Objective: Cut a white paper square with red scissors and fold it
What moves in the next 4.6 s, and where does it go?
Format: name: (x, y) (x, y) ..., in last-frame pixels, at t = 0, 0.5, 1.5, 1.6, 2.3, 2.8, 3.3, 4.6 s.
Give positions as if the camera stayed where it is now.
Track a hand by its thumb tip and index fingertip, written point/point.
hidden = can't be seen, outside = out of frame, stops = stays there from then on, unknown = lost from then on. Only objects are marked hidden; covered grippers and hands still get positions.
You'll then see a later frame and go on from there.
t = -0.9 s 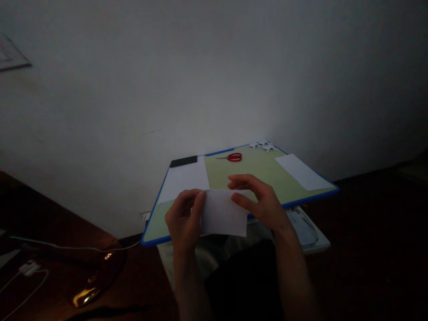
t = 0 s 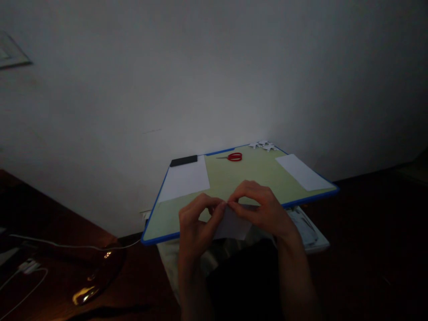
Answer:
white paper sheet: (232, 224) (224, 221) (242, 229) (241, 228) (252, 213) (246, 209) (240, 204) (225, 197)
left hand: (222, 204)/(223, 211) (208, 202)/(208, 208) (226, 210)/(231, 214) (224, 211)/(229, 215) (220, 211)/(225, 215) (215, 201)/(219, 206) (211, 197)/(212, 202) (211, 197)/(210, 195)
right hand: (230, 203)/(232, 208) (248, 199)/(250, 207) (235, 202)/(236, 208) (236, 202)/(237, 208) (261, 186)/(261, 191) (256, 181)/(255, 185) (251, 179)/(250, 181) (236, 193)/(238, 190)

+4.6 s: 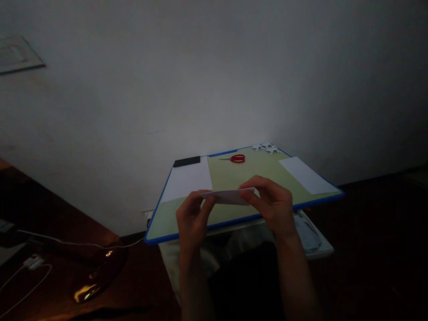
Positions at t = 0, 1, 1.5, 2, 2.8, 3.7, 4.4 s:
white paper sheet: (229, 197) (222, 187) (227, 207) (231, 225) (238, 222) (241, 224) (236, 220)
left hand: (214, 196)/(213, 195) (207, 194)/(200, 195) (212, 201)/(205, 192) (212, 207)/(212, 206) (220, 209)/(222, 208) (233, 211)/(236, 208) (230, 211)/(234, 209)
right hand: (240, 193)/(242, 190) (239, 190)/(239, 180) (241, 199)/(237, 188) (238, 208)/(231, 203) (238, 202)/(237, 197) (238, 206)/(236, 197) (239, 211)/(234, 208)

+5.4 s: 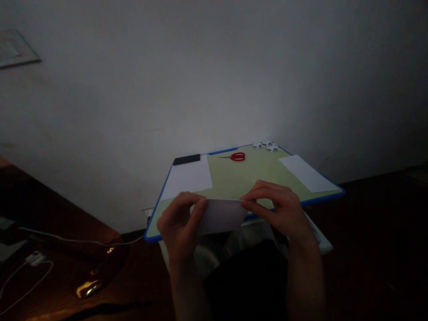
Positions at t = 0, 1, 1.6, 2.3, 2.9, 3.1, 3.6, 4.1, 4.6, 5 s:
white paper sheet: (222, 217) (234, 222) (220, 217) (246, 216) (227, 201) (226, 201) (230, 197) (237, 207) (231, 208) (239, 224)
left hand: (204, 200)/(203, 204) (227, 205)/(227, 211) (200, 200)/(200, 204) (233, 210)/(230, 216) (215, 192)/(215, 197) (211, 190)/(212, 195) (207, 188)/(214, 183) (222, 201)/(216, 182) (218, 194)/(215, 201) (230, 202)/(227, 203)
right hand: (242, 204)/(241, 205) (233, 206)/(234, 211) (245, 203)/(250, 211) (245, 188)/(246, 193) (227, 223)/(224, 179) (225, 229)/(224, 177) (229, 225)/(231, 171) (255, 220)/(239, 176) (254, 212)/(238, 184) (239, 194)/(242, 194)

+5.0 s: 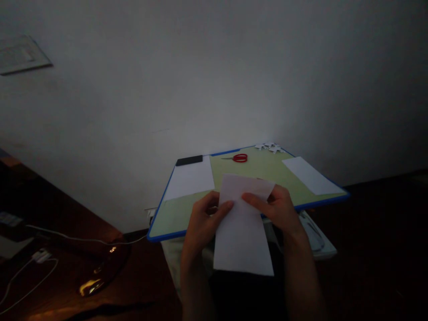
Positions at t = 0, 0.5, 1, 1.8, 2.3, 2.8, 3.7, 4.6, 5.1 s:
white paper sheet: (243, 225) (249, 239) (251, 244) (246, 234) (239, 210) (243, 219) (249, 211) (246, 207) (243, 205)
left hand: (233, 203)/(230, 204) (238, 209)/(233, 204) (238, 209)/(234, 204) (234, 205)/(235, 196) (223, 196)/(224, 188) (236, 205)/(228, 189) (236, 201)/(235, 192) (235, 201)/(236, 195) (231, 202)/(233, 195)
right hand: (243, 195)/(245, 195) (245, 198)/(240, 194) (240, 205)/(237, 201) (259, 215)/(234, 202) (241, 203)/(236, 183) (238, 204)/(232, 187) (240, 198)/(245, 185) (240, 199)/(241, 186) (241, 203)/(238, 186)

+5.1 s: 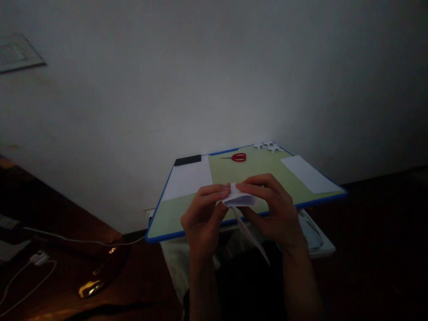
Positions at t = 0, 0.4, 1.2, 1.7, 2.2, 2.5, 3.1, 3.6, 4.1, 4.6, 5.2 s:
white paper sheet: (241, 205) (244, 207) (239, 208) (239, 207) (240, 206) (240, 205) (245, 216) (245, 217) (245, 218) (244, 217) (235, 217)
left hand: (228, 202)/(230, 196) (231, 205)/(232, 198) (225, 206)/(227, 200) (227, 205)/(228, 200) (228, 203)/(231, 200) (230, 203)/(234, 200) (233, 207)/(238, 203) (233, 207)/(238, 205) (234, 207)/(237, 205) (233, 205)/(237, 205) (223, 202)/(227, 201)
right hand: (239, 204)/(235, 186) (235, 202)/(234, 180) (240, 212)/(233, 190) (243, 214)/(236, 191) (243, 212)/(239, 190) (244, 208)/(245, 200) (244, 208)/(246, 210) (244, 209)/(245, 209) (244, 208)/(245, 208) (243, 209)/(243, 208) (239, 220)/(236, 198)

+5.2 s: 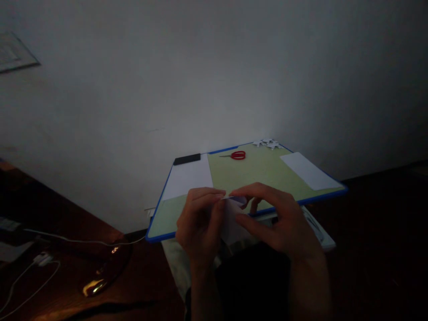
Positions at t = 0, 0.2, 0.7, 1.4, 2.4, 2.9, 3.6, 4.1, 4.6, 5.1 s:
white paper sheet: (232, 216) (235, 213) (234, 204) (235, 203) (232, 203) (232, 204) (233, 209) (234, 209) (236, 207) (239, 205)
left hand: (220, 201)/(224, 200) (224, 202)/(228, 202) (222, 202)/(225, 206) (219, 202)/(223, 205) (228, 209)/(228, 210) (225, 210)/(226, 214) (225, 214)/(225, 217) (224, 216)/(224, 216) (231, 209)/(234, 212) (236, 214)/(235, 206)
right hand: (236, 219)/(234, 197) (238, 211)/(238, 198) (232, 210)/(235, 205) (235, 208)/(240, 200) (238, 210)/(239, 204) (240, 211)/(248, 207) (242, 217)/(250, 220) (242, 218)/(250, 224) (238, 209)/(242, 211) (240, 208)/(251, 212)

